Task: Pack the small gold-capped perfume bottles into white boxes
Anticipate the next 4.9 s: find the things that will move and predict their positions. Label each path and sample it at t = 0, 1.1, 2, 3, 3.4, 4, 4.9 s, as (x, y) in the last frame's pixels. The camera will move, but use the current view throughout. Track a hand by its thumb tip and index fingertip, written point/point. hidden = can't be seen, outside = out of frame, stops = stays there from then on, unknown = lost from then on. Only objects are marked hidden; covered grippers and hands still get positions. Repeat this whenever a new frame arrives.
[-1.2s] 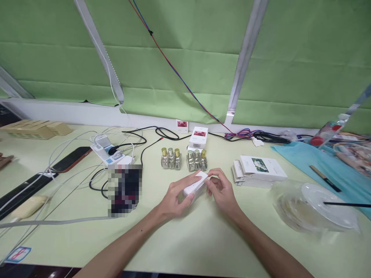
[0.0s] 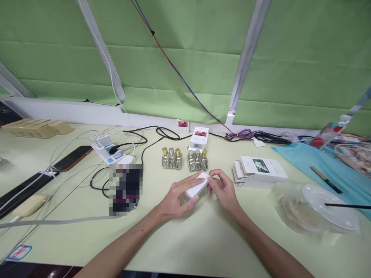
left hand: (196, 198)/(204, 181) (195, 195)/(203, 180) (195, 195)/(203, 179) (194, 194)/(203, 179) (194, 193)/(203, 180) (194, 193)/(204, 181) (196, 189)/(203, 179)
right hand: (208, 177)/(210, 180) (207, 178)/(209, 180) (208, 178)/(212, 175) (207, 178)/(205, 175) (207, 178)/(205, 176) (207, 178)/(204, 176) (206, 176)/(203, 167)

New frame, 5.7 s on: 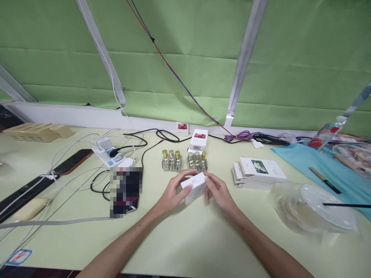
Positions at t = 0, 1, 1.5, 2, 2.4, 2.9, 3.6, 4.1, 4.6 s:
white perfume box with green floral picture: (194, 188) (201, 194) (203, 199) (207, 195) (214, 193) (216, 182) (215, 163) stops
left hand: (193, 186)/(198, 173) (197, 199)/(200, 176) (198, 218)/(207, 181) (200, 212)/(204, 182) (202, 203)/(203, 183) (202, 204)/(206, 190) (200, 202)/(206, 197) (200, 200)/(204, 200) (198, 195)/(202, 197)
right hand: (205, 177)/(199, 176) (206, 185)/(206, 182) (210, 217)/(201, 178) (213, 214)/(205, 177) (220, 213)/(213, 177) (226, 200)/(217, 171) (220, 174)/(215, 156) (219, 169)/(214, 153) (220, 169)/(213, 153)

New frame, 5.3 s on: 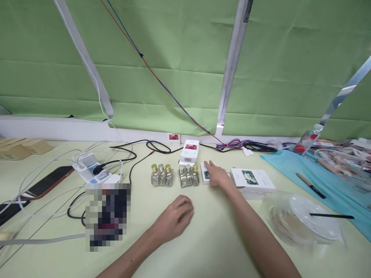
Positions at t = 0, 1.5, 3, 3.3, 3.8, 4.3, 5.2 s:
round glass perfume bottle with silver cap: (183, 177) (181, 188) (178, 194) (178, 194) (178, 194) (180, 193) (186, 191)
white perfume box with green floral picture: (252, 178) (252, 178) (251, 181) (250, 180) (246, 174) (217, 187) (192, 201)
left hand: (190, 213)/(194, 216) (181, 198)/(179, 195) (182, 198)/(177, 185) (182, 198)/(177, 185) (182, 198)/(178, 185) (186, 199)/(178, 186) (186, 202)/(189, 191)
right hand: (215, 183)/(204, 163) (182, 180)/(176, 178) (240, 190)/(228, 164) (239, 191)/(229, 167) (232, 179)/(230, 161) (212, 197)/(202, 172) (201, 221)/(179, 189)

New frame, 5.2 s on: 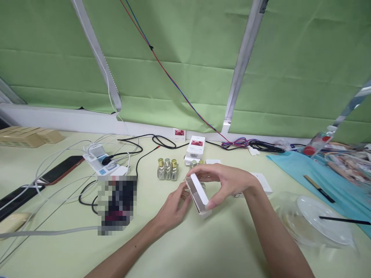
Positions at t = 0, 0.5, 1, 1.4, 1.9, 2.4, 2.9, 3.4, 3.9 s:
white perfume box with green floral picture: (199, 195) (186, 189) (184, 186) (183, 185) stops
left hand: (191, 196)/(194, 186) (175, 186)/(178, 176) (180, 195)/(181, 177) (179, 192)/(179, 179) (185, 193)/(178, 175) (188, 192)/(178, 172) (188, 192)/(175, 170) (188, 191)/(176, 171) (186, 190)/(174, 168)
right hand: (209, 214)/(187, 182) (201, 208)/(180, 172) (193, 197)/(179, 169) (196, 195)/(182, 167) (204, 189)/(192, 169) (202, 187)/(198, 180) stops

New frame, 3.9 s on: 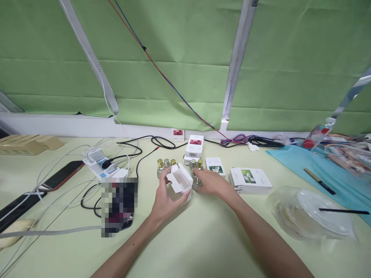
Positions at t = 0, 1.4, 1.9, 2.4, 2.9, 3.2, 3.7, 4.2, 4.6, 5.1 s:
round glass perfume bottle with silver cap: (197, 182) (203, 185) (202, 188) (200, 190) (200, 192) (200, 193) (200, 192) (202, 190) stops
white perfume box with green floral picture: (180, 182) (183, 187) (184, 187) (183, 190) (178, 193) (177, 194) (176, 193) (178, 192) (180, 195) (183, 197)
left hand: (186, 189)/(173, 168) (189, 193)/(177, 170) (189, 193)/(178, 169) (186, 191)/(175, 171) (172, 177)/(178, 173) (170, 174)/(182, 173) (172, 175)/(180, 177) (174, 173)/(183, 176) (176, 178)/(181, 174) (185, 184)/(184, 177)
right hand: (201, 188)/(196, 179) (203, 190)/(202, 175) (200, 197)/(200, 177) (197, 201)/(198, 178) (196, 203)/(200, 182) (198, 199)/(203, 186) (199, 196)/(199, 178) (200, 195)/(200, 178) stops

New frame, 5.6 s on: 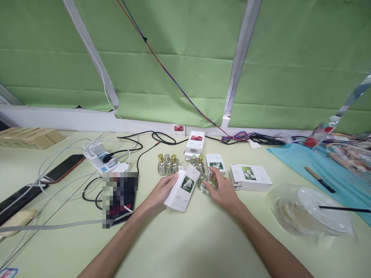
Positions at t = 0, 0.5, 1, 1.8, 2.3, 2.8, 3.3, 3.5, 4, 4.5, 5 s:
white perfume box with green floral picture: (183, 190) (185, 194) (188, 194) (189, 193) stops
left hand: (182, 176)/(185, 182) (183, 180)/(182, 179) (194, 197)/(188, 175) (189, 207)/(194, 180) (191, 203)/(195, 178) (191, 202)/(196, 178) (195, 200)/(196, 176) (197, 201)/(197, 176) stops
right hand: (207, 181)/(208, 169) (212, 175)/(214, 167) (211, 176)/(214, 167) (208, 179)/(210, 168) (208, 178)/(212, 168) (207, 177)/(211, 169) (209, 174)/(214, 169) (208, 175)/(214, 170) (207, 174)/(214, 172) (206, 175)/(213, 173) (210, 172)/(211, 175)

